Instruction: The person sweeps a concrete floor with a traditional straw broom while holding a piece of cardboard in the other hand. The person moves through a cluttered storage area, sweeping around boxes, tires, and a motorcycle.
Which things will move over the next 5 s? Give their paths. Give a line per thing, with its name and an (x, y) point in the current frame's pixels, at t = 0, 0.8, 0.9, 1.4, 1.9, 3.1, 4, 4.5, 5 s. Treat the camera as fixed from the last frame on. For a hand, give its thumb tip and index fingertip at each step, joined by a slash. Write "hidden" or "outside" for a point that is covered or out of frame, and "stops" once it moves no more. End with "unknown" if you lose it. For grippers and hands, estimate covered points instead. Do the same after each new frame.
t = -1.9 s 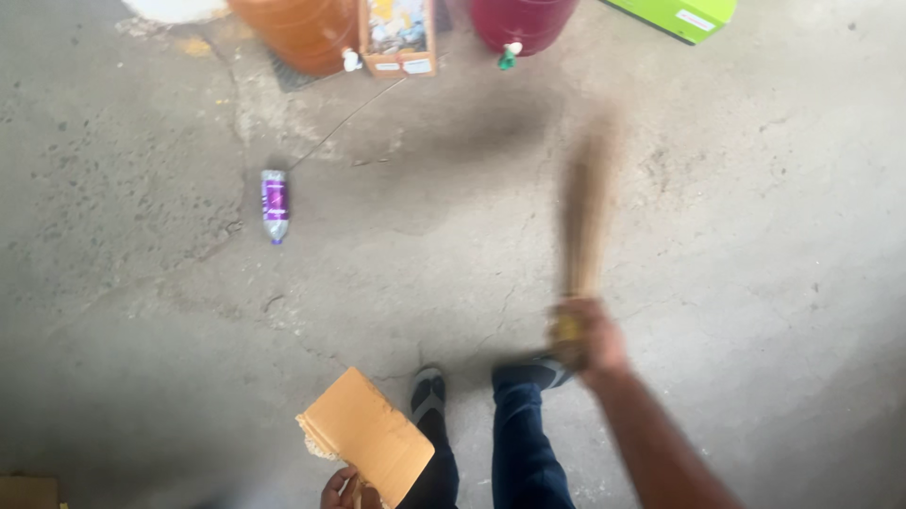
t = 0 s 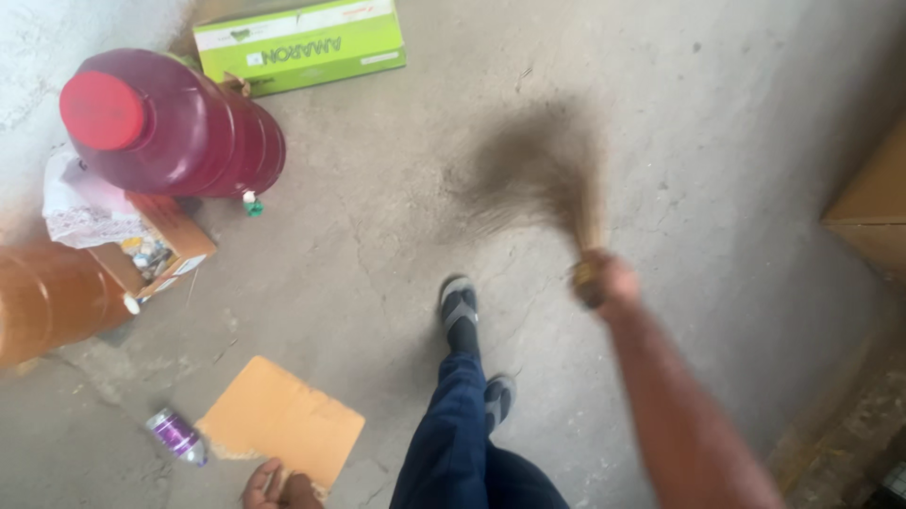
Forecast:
straw broom: (566, 198) (619, 99) (641, 90) (655, 216) (705, 427) (904, 483) (881, 388) (836, 310) (776, 366)
torn piece of cardboard: (282, 423) (275, 373) (293, 367) (391, 282) (573, 335) (660, 397) (632, 405) (667, 385) (610, 323)
left hand: (294, 465)/(268, 458) (280, 401)/(260, 389) (293, 390)/(274, 376) (378, 332)/(365, 306) (552, 369)/(537, 330) (643, 430)/(639, 404) (617, 438)/(614, 410) (653, 420)/(646, 392) (593, 344)/(591, 320)
right hand: (597, 254)/(583, 258) (621, 137)/(613, 148) (644, 139)/(620, 153) (671, 290)/(668, 280) (675, 422)/(666, 420) (851, 505)/(856, 502) (870, 492)/(886, 464) (792, 382)/(797, 368) (737, 370)/(731, 367)

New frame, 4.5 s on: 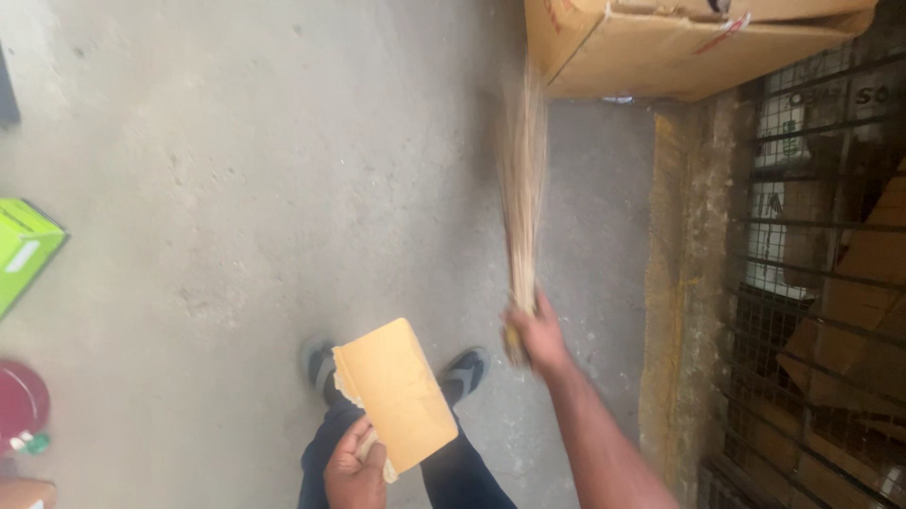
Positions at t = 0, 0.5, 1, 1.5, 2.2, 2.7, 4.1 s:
straw broom: (522, 212) (522, 287) (538, 371) (437, 202) (634, 362) (693, 250) (403, 111)
torn piece of cardboard: (395, 394) (309, 377) (286, 323) (265, 323) (317, 323) (424, 333) (193, 268)
left hand: (381, 446)/(374, 417) (283, 418)/(283, 390) (249, 362)/(259, 333) (227, 357)/(239, 332) (290, 361)/(297, 334) (399, 375)/(399, 348) (171, 310)/(173, 285)
right hand: (510, 313)/(530, 284) (483, 319)/(489, 312) (469, 433)/(495, 427) (393, 299)/(440, 266) (597, 371)/(593, 374) (637, 321)/(665, 307) (342, 225)/(375, 201)

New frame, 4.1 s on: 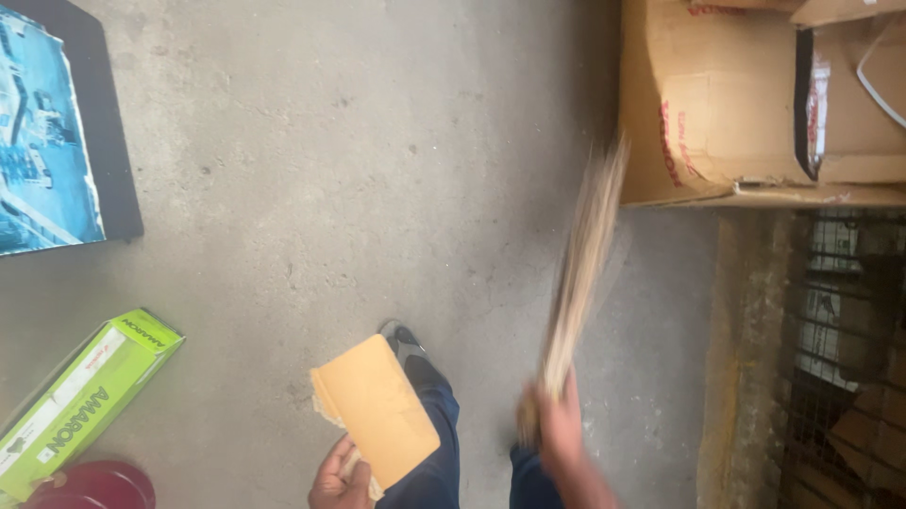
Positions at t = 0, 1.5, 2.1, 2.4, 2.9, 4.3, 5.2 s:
straw broom: (578, 283) (551, 213) (597, 0) (567, 421) (552, 48) (308, 154) (257, 75)
torn piece of cardboard: (374, 410) (439, 378) (480, 411) (477, 490) (509, 473) (277, 346) (277, 270)
left hand: (366, 456)/(358, 428) (467, 412)/(446, 393) (526, 440)/(497, 437) (532, 499)/(503, 503) (557, 486)/(533, 489) (321, 369)/(300, 371) (292, 304)/(281, 299)
right hand: (534, 388)/(551, 358) (684, 295)/(648, 288) (640, 76)/(645, 100) (590, 403)/(584, 401) (549, 171)/(548, 164) (380, 147)/(387, 161) (307, 117)/(315, 135)

